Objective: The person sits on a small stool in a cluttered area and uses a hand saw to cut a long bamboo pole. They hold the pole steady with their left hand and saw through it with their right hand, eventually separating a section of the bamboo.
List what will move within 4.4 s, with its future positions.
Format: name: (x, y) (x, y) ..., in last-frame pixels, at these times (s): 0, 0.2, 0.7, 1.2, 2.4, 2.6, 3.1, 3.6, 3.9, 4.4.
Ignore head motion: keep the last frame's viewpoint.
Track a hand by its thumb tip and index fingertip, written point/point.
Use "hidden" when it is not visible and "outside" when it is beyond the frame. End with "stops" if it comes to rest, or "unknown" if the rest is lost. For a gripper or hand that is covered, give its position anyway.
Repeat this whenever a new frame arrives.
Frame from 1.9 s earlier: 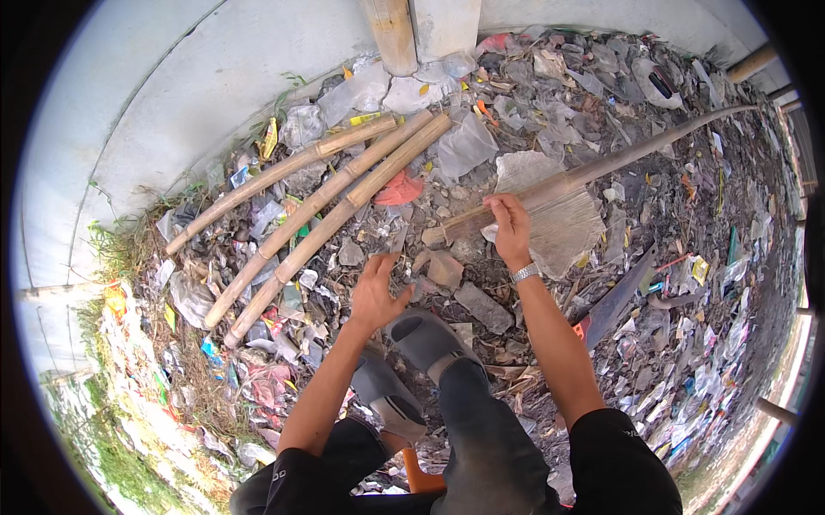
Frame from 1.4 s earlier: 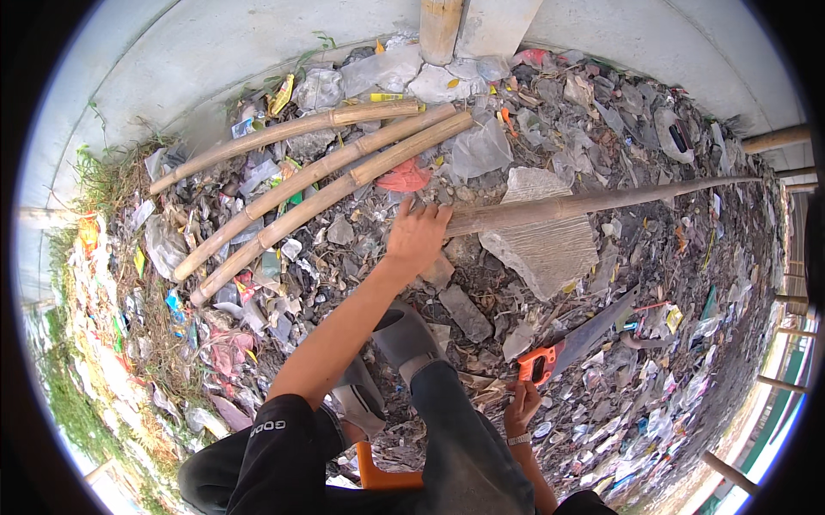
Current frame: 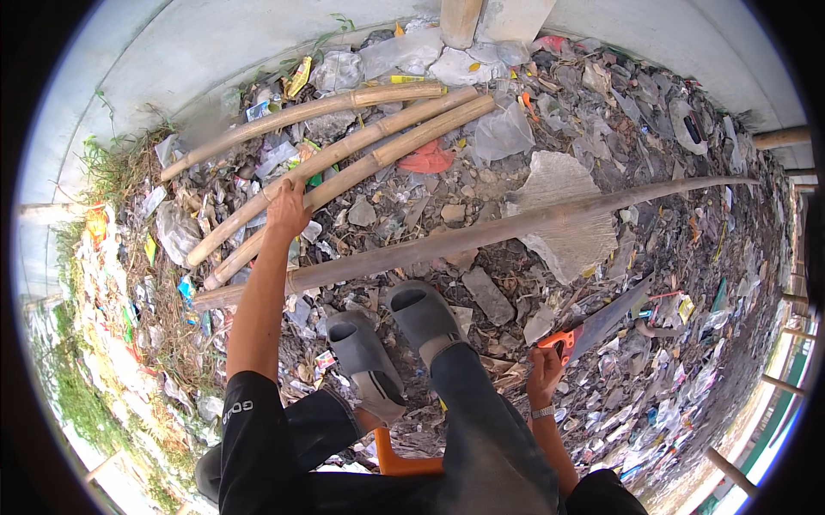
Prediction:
hand saw with orange handle: (592, 330) (591, 333) (592, 331) (591, 330) (632, 337) (651, 290) (598, 248) (598, 228) (596, 236) (598, 216)
short thick tan bamboo piece: (338, 184) (341, 184) (361, 158) (357, 240) (422, 242) (443, 241) (440, 241) (443, 198) (394, 182) (396, 198)
left hand: (310, 213)/(299, 180) (325, 213)/(320, 181) (307, 204)/(302, 178) (345, 256)/(354, 221) (374, 276)/(377, 216) (373, 277)/(378, 215) (359, 279)/(361, 220) (343, 246)/(339, 186) (324, 224)/(314, 179) (316, 202)/(303, 173)
right hand: (537, 351)/(533, 354) (530, 355)/(526, 359) (535, 364)/(551, 351) (541, 358)/(555, 342) (630, 356)/(629, 353) (634, 346)/(632, 345) (622, 312)/(620, 314) (628, 285)/(623, 291) (627, 303)/(624, 310) (624, 276)/(618, 285)

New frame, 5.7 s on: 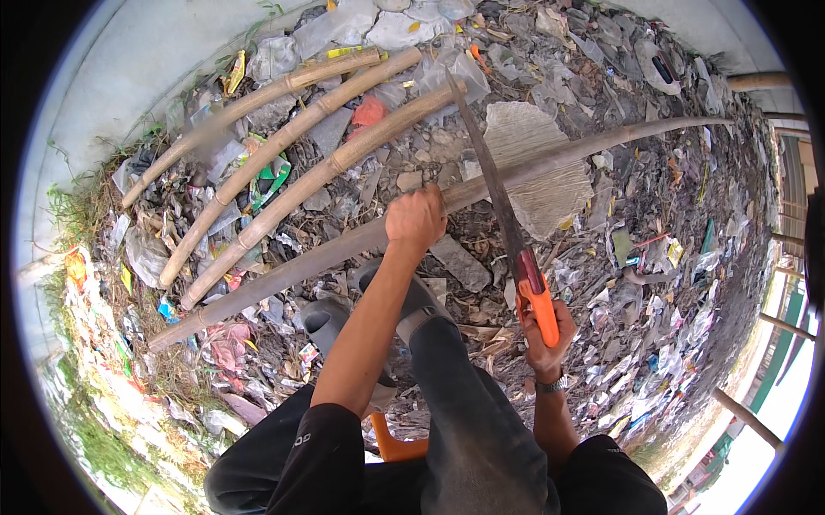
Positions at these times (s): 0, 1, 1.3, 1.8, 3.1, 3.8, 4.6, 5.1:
long grey-brown bamboo pole: (480, 188) (479, 187) (480, 185) (483, 185) (495, 184) stops
hand saw with orange handle: (505, 216) (491, 226) (486, 216) (510, 279) (502, 274) (504, 268) (504, 277) (470, 202)
left hand: (440, 220)/(428, 199) (433, 209)/(427, 203) (431, 207)/(427, 202) (429, 207)/(428, 204) (448, 223)/(428, 212) (444, 223)/(425, 209) stops
right hand: (530, 317)/(535, 310) (510, 318)/(516, 312) (507, 317)/(513, 318) (526, 378)/(532, 381) (518, 361)/(523, 366) (528, 354)/(534, 358) (526, 365)/(530, 367) (489, 295)/(493, 295)

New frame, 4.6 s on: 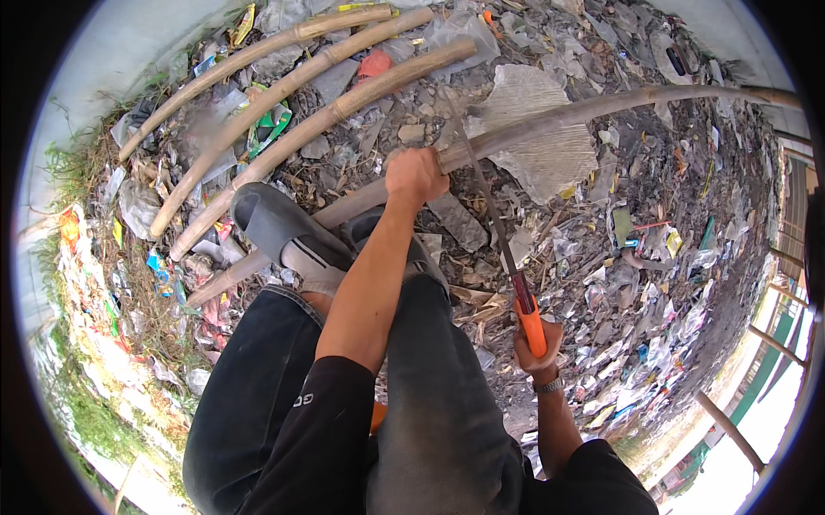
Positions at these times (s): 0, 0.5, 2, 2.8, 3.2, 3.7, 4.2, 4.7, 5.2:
long grey-brown bamboo pole: (492, 142) (492, 139) (488, 138) (486, 136) (487, 131) stops
hand saw with orange handle: (501, 238) (471, 156) (508, 286) (504, 216) (501, 178) (484, 202) (476, 166) (485, 221) (512, 264)
left hand: (440, 178)/(428, 165) (439, 177)/(423, 163) (429, 173)/(420, 168) (429, 169)/(421, 166) (426, 173)/(409, 163) (416, 175)/(396, 169) (416, 173)/(397, 167) (416, 174)/(395, 167) (404, 175)/(391, 168)
right hand: (518, 332)/(523, 334) (485, 252)/(490, 253) (524, 372)/(526, 373) (521, 309)/(523, 309) (513, 284)/(520, 285) (504, 302)/(512, 306) (500, 268)/(507, 271) (503, 316)/(510, 317) (528, 351)/(532, 352)

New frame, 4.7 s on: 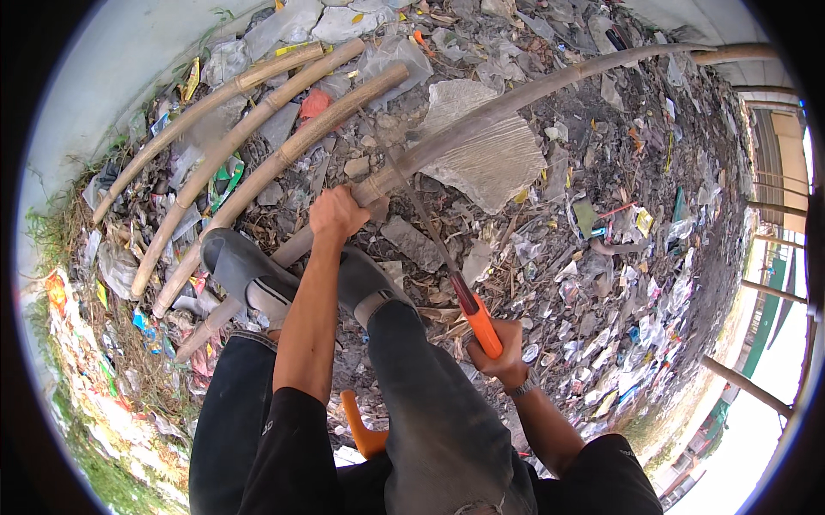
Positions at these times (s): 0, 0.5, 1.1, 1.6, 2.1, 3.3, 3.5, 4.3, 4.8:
long grey-brown bamboo pole: (436, 145) (431, 149) (436, 152) (438, 174) (440, 168) (439, 156) stops
hand saw with orange handle: (438, 242) (473, 279) (450, 240) (441, 218) (455, 238) (517, 183) (470, 212) (448, 242) (473, 292)
left hand: (369, 205)/(349, 202) (357, 209)/(345, 203) (359, 209)/(349, 202) (365, 223)/(358, 214) (363, 220)/(356, 209) stops
right hand: (470, 332)/(478, 331) (502, 362)/(507, 362) (479, 331)/(484, 333) (483, 319)/(491, 322) (494, 343)/(502, 347) (543, 348)/(553, 350) (507, 335)/(517, 337) (489, 346)/(498, 348) (502, 383)/(509, 384)

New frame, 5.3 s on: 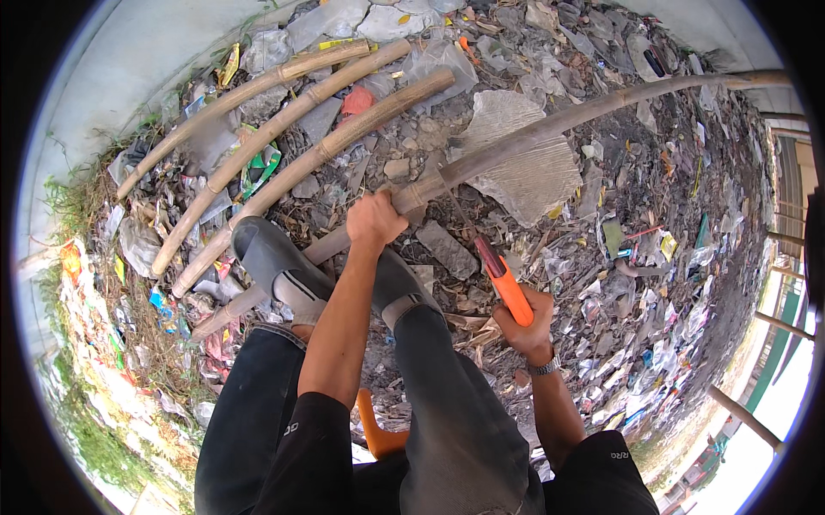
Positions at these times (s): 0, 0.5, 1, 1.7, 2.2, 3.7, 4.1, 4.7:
long grey-brown bamboo pole: (474, 162) (457, 158) (463, 151) (469, 157) (472, 154) (468, 151) (475, 178) (479, 167)
hand saw with orange handle: (465, 214) (529, 177) (518, 203) (482, 242) (485, 252) (472, 218) (458, 218) (479, 215)
right hand: (497, 306)/(503, 305) (576, 335)/(589, 334) (541, 337)/(549, 339) (513, 347)/(518, 346) (517, 357)/(523, 358) (500, 314)/(506, 316) (482, 312)/(489, 310) (500, 328)/(507, 326)

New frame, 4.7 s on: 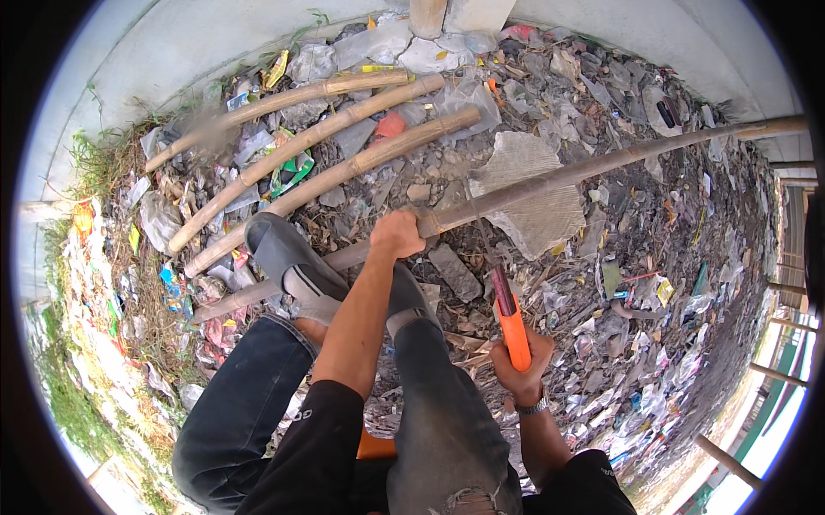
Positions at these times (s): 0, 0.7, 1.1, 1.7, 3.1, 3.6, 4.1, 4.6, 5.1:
hand saw with orange handle: (489, 241) (528, 270) (505, 290) (641, 178) (477, 232) (489, 285) (476, 252) (477, 247) (472, 228)
right hand: (496, 343)/(504, 343) (523, 362)/(524, 366) (533, 382)/(537, 383) (677, 351)/(668, 326) (495, 316)/(500, 319) (501, 382)/(507, 384) (488, 342)/(496, 349) (487, 337)/(493, 341) (480, 322)/(487, 328)

